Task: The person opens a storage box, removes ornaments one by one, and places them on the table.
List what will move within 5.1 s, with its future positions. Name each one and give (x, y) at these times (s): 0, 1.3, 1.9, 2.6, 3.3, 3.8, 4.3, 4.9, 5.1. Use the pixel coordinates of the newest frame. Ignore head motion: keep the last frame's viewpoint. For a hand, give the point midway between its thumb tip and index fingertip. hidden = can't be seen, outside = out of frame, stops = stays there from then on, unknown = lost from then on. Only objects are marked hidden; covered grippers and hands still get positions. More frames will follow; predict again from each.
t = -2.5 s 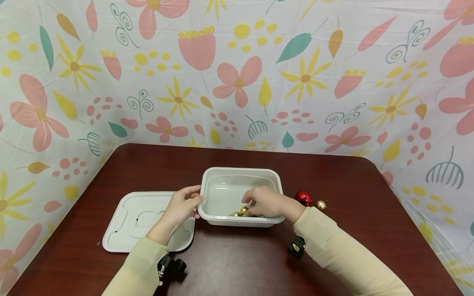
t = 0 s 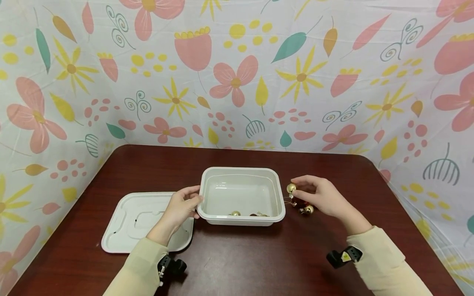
small gold ball ornament: (291, 188) (318, 204) (318, 208) (318, 210) (317, 209) (317, 209) hidden hidden hidden
right hand: (299, 188) (328, 205) (326, 208) (326, 210) (326, 209) (325, 199) (297, 190) (283, 187) (281, 187)

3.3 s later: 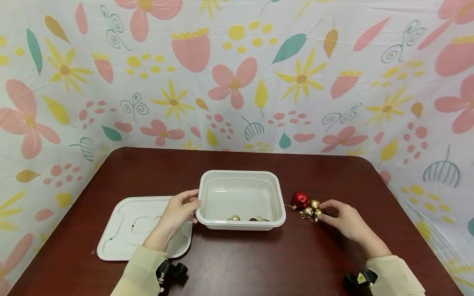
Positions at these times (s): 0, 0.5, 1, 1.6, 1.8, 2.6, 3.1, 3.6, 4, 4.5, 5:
small dark red ball ornament: (253, 220) (253, 220) (253, 220) (253, 220) (253, 220) (253, 220) (253, 220) (253, 220) (253, 219) (250, 209) (255, 200)
right hand: (326, 212) (326, 202) (297, 193) (283, 191) (281, 191) (267, 194) (259, 202) (261, 218) (261, 220) (258, 211) (263, 202)

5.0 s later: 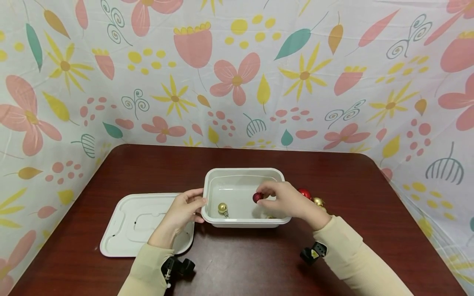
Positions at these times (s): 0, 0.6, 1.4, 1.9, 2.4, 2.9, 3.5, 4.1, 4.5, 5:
small dark red ball ornament: (258, 197) (277, 186) (312, 188) (325, 193) (325, 196) hidden hidden hidden (325, 201) (325, 201)
right hand: (265, 199) (284, 187) (319, 189) (332, 191) (333, 196) (333, 193) (319, 185) (282, 186) (260, 189) (239, 198)

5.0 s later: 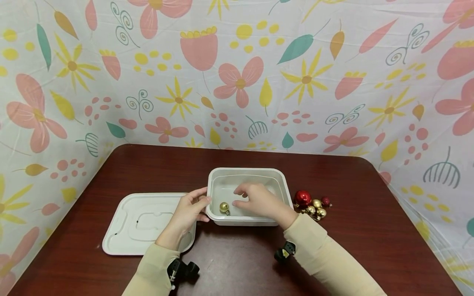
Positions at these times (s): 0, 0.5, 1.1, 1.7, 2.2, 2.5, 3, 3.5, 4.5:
small gold ball ornament: (224, 207) (224, 207) (224, 209) (224, 210) (224, 208) (232, 205) (252, 196) (285, 185) (320, 193)
right hand: (242, 198) (233, 206) (232, 209) (233, 210) (233, 209) (241, 207) (260, 199) (291, 188) (327, 194)

